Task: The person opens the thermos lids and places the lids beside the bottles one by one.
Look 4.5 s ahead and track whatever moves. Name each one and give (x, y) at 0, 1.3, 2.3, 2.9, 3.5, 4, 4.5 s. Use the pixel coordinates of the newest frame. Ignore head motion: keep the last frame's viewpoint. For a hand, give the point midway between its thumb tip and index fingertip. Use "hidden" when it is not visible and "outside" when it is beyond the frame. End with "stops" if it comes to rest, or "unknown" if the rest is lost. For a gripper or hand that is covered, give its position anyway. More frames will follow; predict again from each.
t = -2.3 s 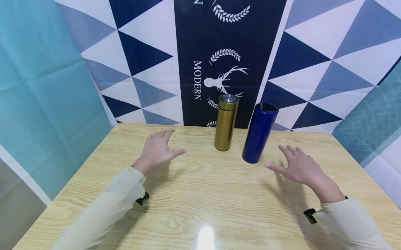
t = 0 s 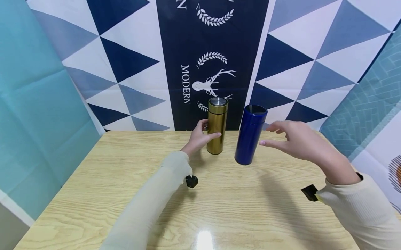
gold thermos bottle: (216, 131) (216, 132) (211, 135) (203, 143) (203, 156) (198, 164) (194, 175)
gold thermos lid with silver top: (218, 105) (218, 105) (212, 109) (206, 114) (206, 125) (201, 132) (197, 141)
left hand: (220, 126) (222, 128) (218, 132) (211, 140) (211, 151) (206, 159) (202, 167)
right hand: (269, 136) (247, 116) (239, 115) (231, 119) (219, 128) (211, 132) (205, 141)

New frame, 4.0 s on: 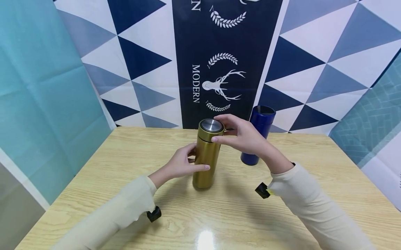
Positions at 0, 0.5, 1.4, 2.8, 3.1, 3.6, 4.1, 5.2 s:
gold thermos bottle: (206, 161) (203, 171) (201, 177) stops
gold thermos lid with silver top: (211, 129) (208, 138) (201, 147) stops
left hand: (214, 157) (210, 164) (208, 173) (209, 169) (210, 174) (210, 176) stops
right hand: (220, 130) (215, 138) (207, 147) (203, 145) (202, 144) (202, 146) (202, 147) (203, 150)

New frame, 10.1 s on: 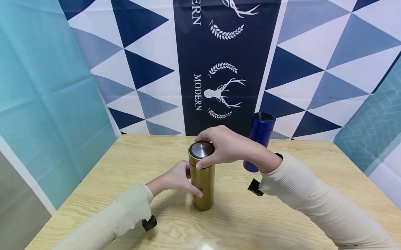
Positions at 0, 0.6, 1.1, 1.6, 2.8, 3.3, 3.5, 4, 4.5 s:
gold thermos bottle: (202, 185) (202, 185) (203, 185) (202, 184) (205, 178) stops
left hand: (210, 184) (209, 184) (209, 183) (209, 183) (211, 175) stops
right hand: (204, 155) (202, 156) (202, 156) (203, 155) (206, 148) (203, 144) (203, 147) stops

